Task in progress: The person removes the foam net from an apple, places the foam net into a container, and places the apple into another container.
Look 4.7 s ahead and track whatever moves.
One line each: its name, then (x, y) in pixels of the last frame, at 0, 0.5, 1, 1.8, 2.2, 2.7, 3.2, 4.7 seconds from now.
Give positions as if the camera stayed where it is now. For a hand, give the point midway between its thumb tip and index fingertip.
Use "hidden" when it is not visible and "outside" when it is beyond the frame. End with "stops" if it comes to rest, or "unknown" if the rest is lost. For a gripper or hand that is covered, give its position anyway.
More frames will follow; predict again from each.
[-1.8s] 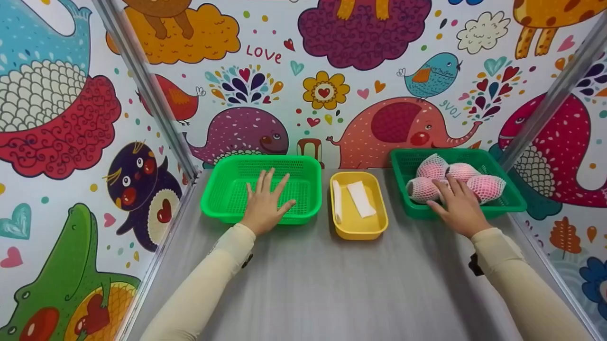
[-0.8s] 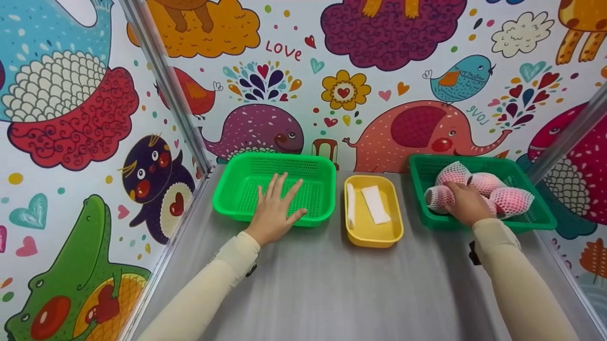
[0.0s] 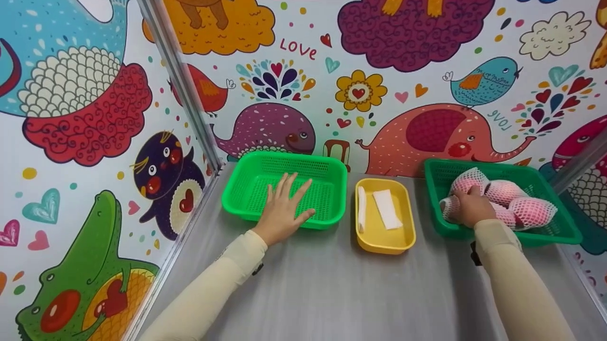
orange-red apple: (452, 208) (453, 210) (452, 209) (451, 188) (412, 188) (386, 201) (375, 213) (361, 272)
white foam net: (452, 208) (452, 209) (451, 209) (452, 186) (413, 186) (386, 200) (375, 212) (361, 273)
left hand: (313, 200) (344, 192) (374, 194) (385, 182) (379, 174) (378, 185) (370, 202) (354, 271)
right hand: (451, 210) (450, 214) (450, 213) (447, 191) (409, 194) (382, 208) (374, 223) (367, 268)

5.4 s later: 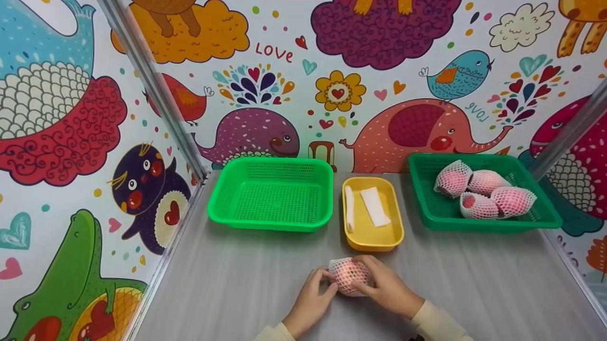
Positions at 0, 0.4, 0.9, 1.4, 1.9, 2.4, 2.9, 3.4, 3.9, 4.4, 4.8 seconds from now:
orange-red apple: (350, 277) (351, 275) (350, 276) (349, 277) (343, 276) (336, 274) (327, 268) (328, 269) (329, 269) (318, 224) (269, 196)
white foam net: (350, 276) (350, 275) (349, 276) (349, 277) (349, 276) (351, 274) (364, 240) (375, 202) (366, 219) stops
left hand: (337, 284) (330, 270) (330, 274) (334, 280) (339, 278) (339, 275) (333, 272) (334, 274) (334, 273) (322, 229) (271, 199)
right hand: (350, 276) (350, 279) (353, 279) (353, 279) (356, 279) (360, 275) (378, 238) (380, 214) (362, 242) stops

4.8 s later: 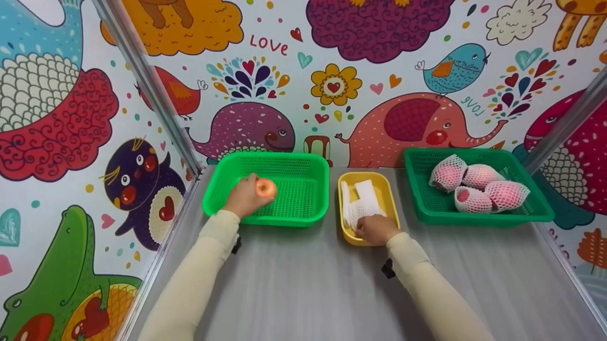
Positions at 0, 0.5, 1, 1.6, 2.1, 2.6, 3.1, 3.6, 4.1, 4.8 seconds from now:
orange-red apple: (265, 190) (247, 198) stops
deep red apple: (472, 200) (472, 200) (472, 200) (469, 198) (467, 196) (470, 192) (468, 186) (454, 192) (422, 203) (392, 240)
white foam net: (474, 200) (474, 200) (474, 200) (468, 197) (463, 195) (467, 192) (468, 186) (456, 192) (424, 203) (395, 241)
left hand: (266, 194) (246, 196) (271, 177) (342, 167) (360, 179) (353, 182) (355, 189) (355, 201) (369, 210) (372, 242)
right hand: (356, 236) (357, 236) (363, 229) (447, 185) (457, 201) (462, 196) (466, 185) (461, 196) (430, 206) (400, 243)

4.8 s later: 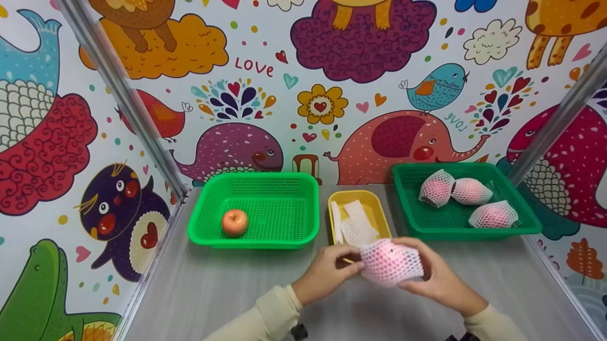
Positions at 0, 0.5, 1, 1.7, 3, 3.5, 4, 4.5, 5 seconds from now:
deep red apple: (387, 262) (368, 285) (361, 292) (360, 294) (362, 296) (360, 294) (347, 288) (339, 288) (339, 288)
white foam net: (390, 262) (369, 285) (360, 292) (360, 294) (361, 297) (362, 294) (365, 291) (382, 273) (369, 225)
left hand: (367, 264) (353, 287) (342, 294) (345, 299) (339, 301) (348, 296) (344, 291) stops
right hand: (395, 264) (373, 290) (362, 297) (362, 300) (361, 298) (366, 296) (372, 293) (401, 278) (373, 235)

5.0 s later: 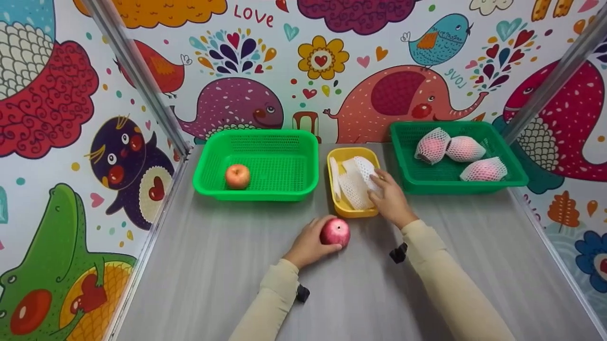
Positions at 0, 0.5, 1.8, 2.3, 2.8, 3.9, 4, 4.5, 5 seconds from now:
deep red apple: (336, 232) (331, 229) (266, 165) (264, 177) (252, 180) stops
white foam net: (365, 176) (353, 187) (351, 187) (351, 187) (352, 187) (352, 187) (351, 187) (350, 187) (358, 187)
left hand: (339, 236) (335, 230) (272, 169) (269, 180) (256, 182) (257, 178) (258, 178) (282, 158) (324, 182)
right hand: (369, 187) (353, 206) (351, 205) (351, 203) (351, 205) (351, 204) (351, 205) (353, 203) (379, 202)

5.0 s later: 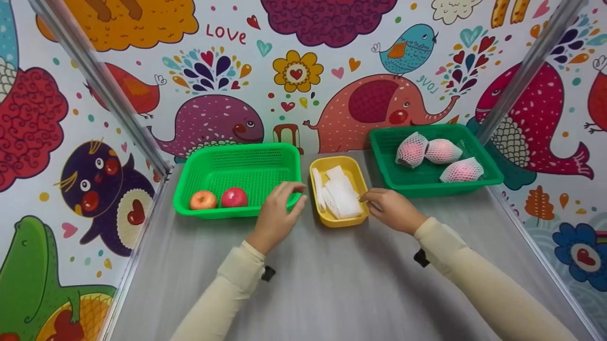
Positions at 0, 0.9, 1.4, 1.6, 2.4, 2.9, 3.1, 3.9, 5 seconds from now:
red apple in foam net: (463, 171) (456, 171) (454, 172) (453, 173) (449, 167) (458, 154) (453, 155) (436, 193) (386, 228)
left hand: (307, 194) (336, 204) (329, 206) (321, 210) (312, 214) (309, 218) (310, 219) (310, 224) (341, 248)
right hand: (363, 210) (456, 169) (455, 169) (451, 169) (449, 167) (456, 150) (454, 150) (445, 189) (395, 232)

